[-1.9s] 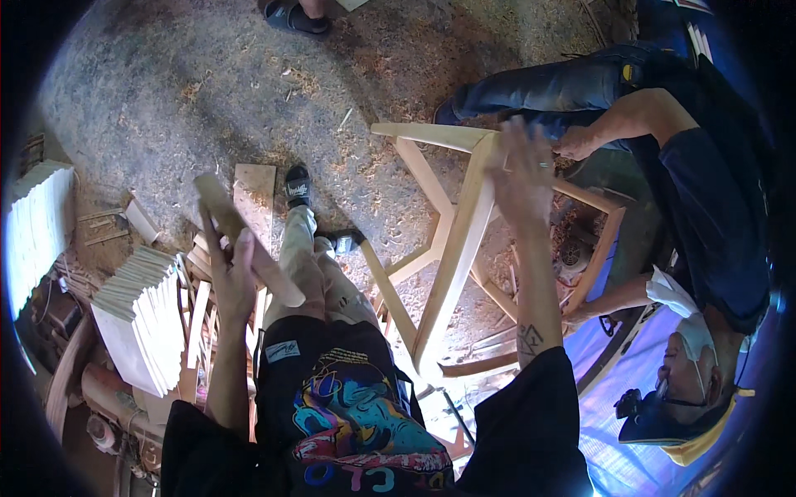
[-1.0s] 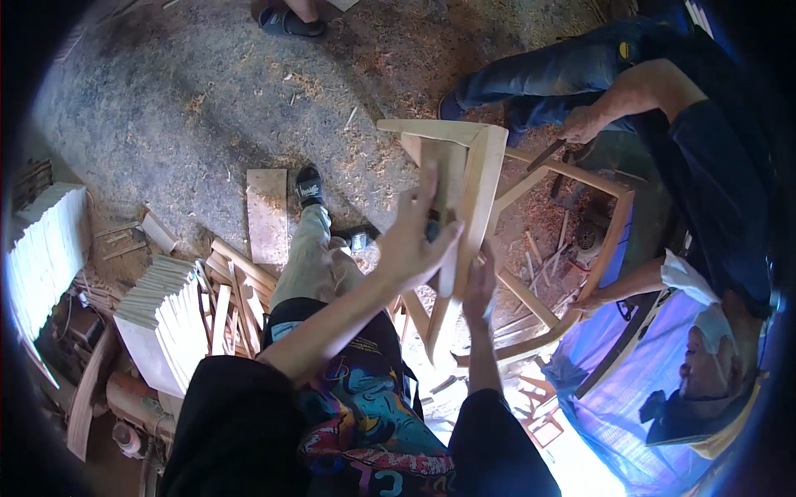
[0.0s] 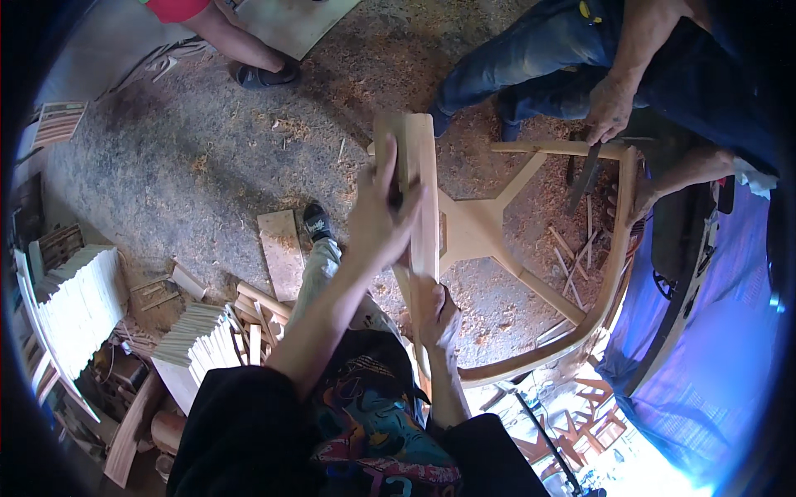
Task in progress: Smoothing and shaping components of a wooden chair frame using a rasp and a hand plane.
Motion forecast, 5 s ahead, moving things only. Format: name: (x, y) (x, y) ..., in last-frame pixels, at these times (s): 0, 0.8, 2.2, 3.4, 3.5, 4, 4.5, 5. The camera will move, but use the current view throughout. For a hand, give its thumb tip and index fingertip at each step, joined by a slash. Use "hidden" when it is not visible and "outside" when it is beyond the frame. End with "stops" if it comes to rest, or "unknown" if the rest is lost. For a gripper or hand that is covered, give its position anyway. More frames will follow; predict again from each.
wooden hand plane: (396, 189) (398, 209) (387, 154) (362, 181) (372, 167) (401, 154) (404, 153) (407, 172)
left hand: (425, 187)/(386, 137) (421, 205)/(384, 153) (411, 145)/(377, 103) (380, 200)/(336, 152) (396, 188)/(357, 145) (433, 188)/(374, 147) (431, 180)/(381, 145) (432, 209)/(382, 168)
right hand: (438, 287)/(432, 281) (439, 287)/(429, 287) (427, 287)/(421, 285) (432, 286)/(422, 285) (434, 288)/(423, 287) (449, 290)/(435, 304) (459, 301)/(453, 310) (454, 300)/(446, 309)

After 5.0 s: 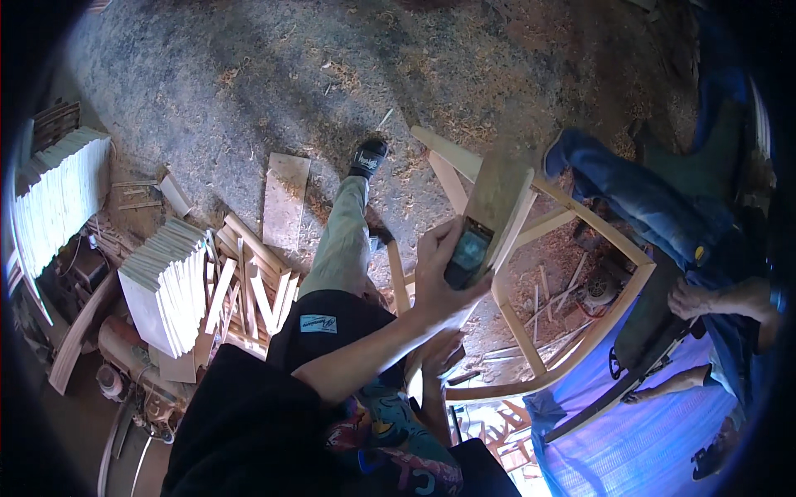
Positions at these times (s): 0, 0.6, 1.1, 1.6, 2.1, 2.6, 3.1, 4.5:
wooden hand plane: (483, 230) (439, 184) (483, 220) (447, 229) (502, 193) (515, 177) (514, 184) (536, 154)
left hand: (486, 272)/(463, 218) (454, 220)/(428, 170) (496, 264)/(475, 207) (466, 266)/(439, 213) (508, 241)/(485, 181) (527, 218)/(503, 157) (508, 240)/(486, 182) (541, 201)/(521, 142)
right hand: (454, 333)/(442, 334) (457, 329)/(437, 338) (456, 328)/(438, 335) (450, 332)/(439, 334) (473, 330)/(479, 319) (655, 251)/(638, 223) (442, 336)/(458, 319) (437, 321)/(428, 308)

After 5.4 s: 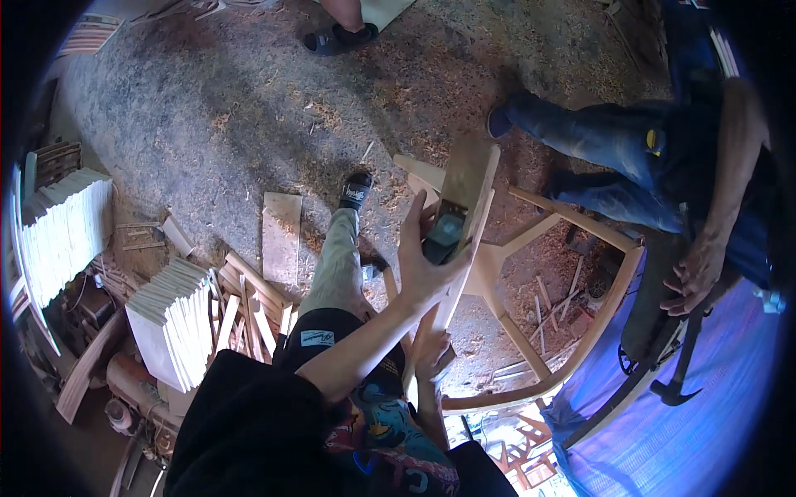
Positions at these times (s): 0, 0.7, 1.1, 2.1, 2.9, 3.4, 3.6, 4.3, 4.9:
wooden hand plane: (456, 209) (451, 90) (293, 236) (289, 243) (351, 224) (466, 200) (469, 192) (457, 200) (475, 138)
left hand: (474, 241)/(424, 184) (478, 115)/(392, 65) (303, 253)/(255, 221) (297, 265)/(252, 226) (362, 258)/(312, 202) (482, 242)/(423, 180) (484, 232)/(427, 173) (479, 235)/(416, 176) (496, 171)/(427, 117)
right hand: (444, 337)/(426, 342) (452, 326)/(468, 307) (476, 158)/(518, 127) (478, 193)/(539, 149) (503, 188)/(505, 179) (453, 288)/(471, 266) (456, 287)/(470, 267) (467, 287)/(455, 268) (467, 289)/(461, 272)

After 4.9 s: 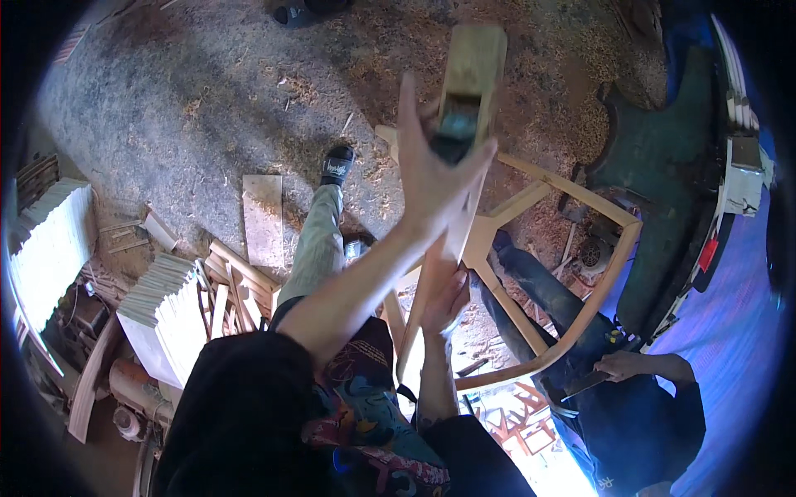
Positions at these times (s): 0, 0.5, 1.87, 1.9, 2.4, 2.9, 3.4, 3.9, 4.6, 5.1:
wooden hand plane: (465, 109) (521, 316) (476, 247) (475, 242) (476, 178) (484, 178) (475, 211) (482, 210) (488, 239) (489, 233)
left hand: (490, 148)/(408, 87) (519, 356)/(513, 311) (443, 142)/(446, 132) (444, 144)/(447, 131) (440, 142)/(444, 130) (446, 143)/(440, 129) (452, 146)/(442, 129) unknown
right hand: (459, 274)/(452, 254) (508, 372)/(524, 326) (462, 290)/(476, 259) (464, 283)/(478, 252) (474, 207)/(485, 188) (481, 197)/(488, 183) (472, 240)/(483, 225) (477, 236)/(488, 221) (487, 273)/(486, 261) (481, 264)/(482, 254)

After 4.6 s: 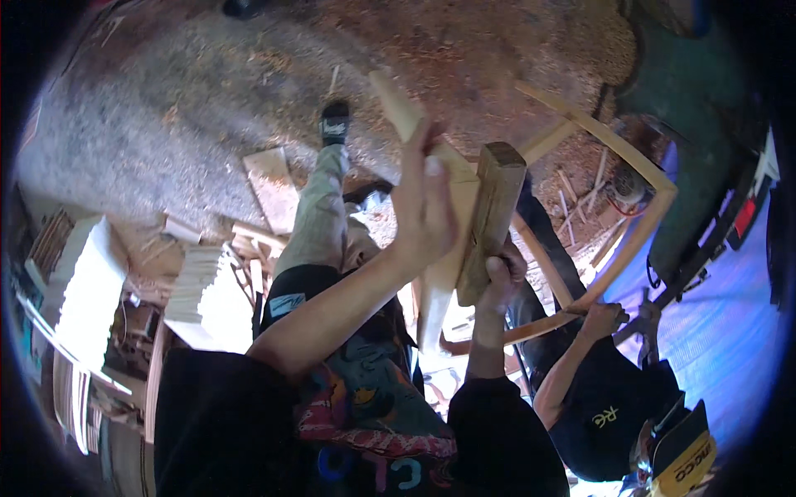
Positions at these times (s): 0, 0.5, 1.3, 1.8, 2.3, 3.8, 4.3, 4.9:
wooden hand plane: (491, 224) (492, 218) (494, 204) (492, 197) (488, 220) (484, 246) (484, 247) (492, 234)
left hand: (427, 160)/(425, 117) (434, 158)/(442, 153) (434, 161)/(442, 150) (428, 159)/(438, 152) (433, 161)/(442, 153) (435, 158)/(447, 152) stops
right hand: (489, 266)/(491, 247) (481, 259)/(485, 241) (487, 243)/(492, 223) (488, 236)/(489, 207) (484, 254)/(486, 240) (478, 277)/(485, 262) (478, 270)/(485, 258) (485, 261)/(492, 249)

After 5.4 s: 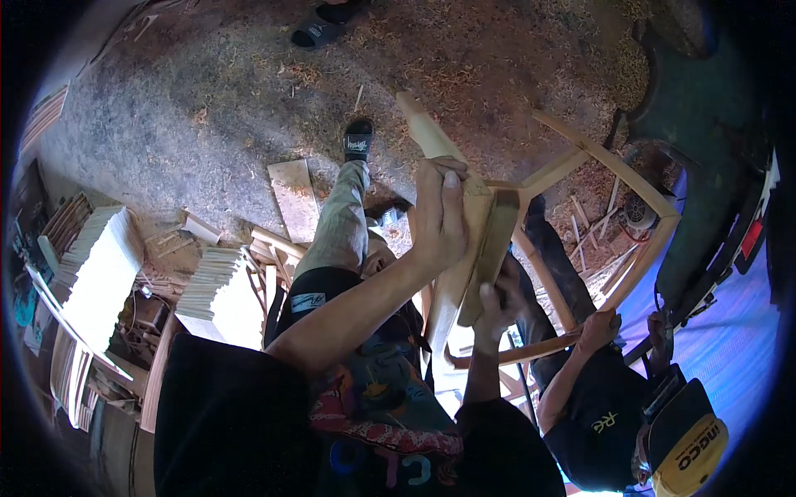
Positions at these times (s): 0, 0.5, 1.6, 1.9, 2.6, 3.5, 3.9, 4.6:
wooden hand plane: (490, 256) (482, 271) (480, 268) (484, 193) (488, 222) (497, 167) (491, 265) (489, 301)
left hand: (449, 177)/(459, 171) (447, 175)/(458, 171) (410, 157)/(427, 152) (411, 160)/(429, 157) (421, 156)/(437, 157) (435, 151)/(441, 149) (428, 158)/(432, 155) (465, 235)/(478, 222)
right hand: (481, 283)/(492, 271) (483, 300)/(481, 287) (478, 289)/(482, 275) (477, 227)/(480, 212) (486, 239)/(488, 225) (487, 204)/(490, 189) (486, 282)/(491, 266) (485, 324)/(482, 314)

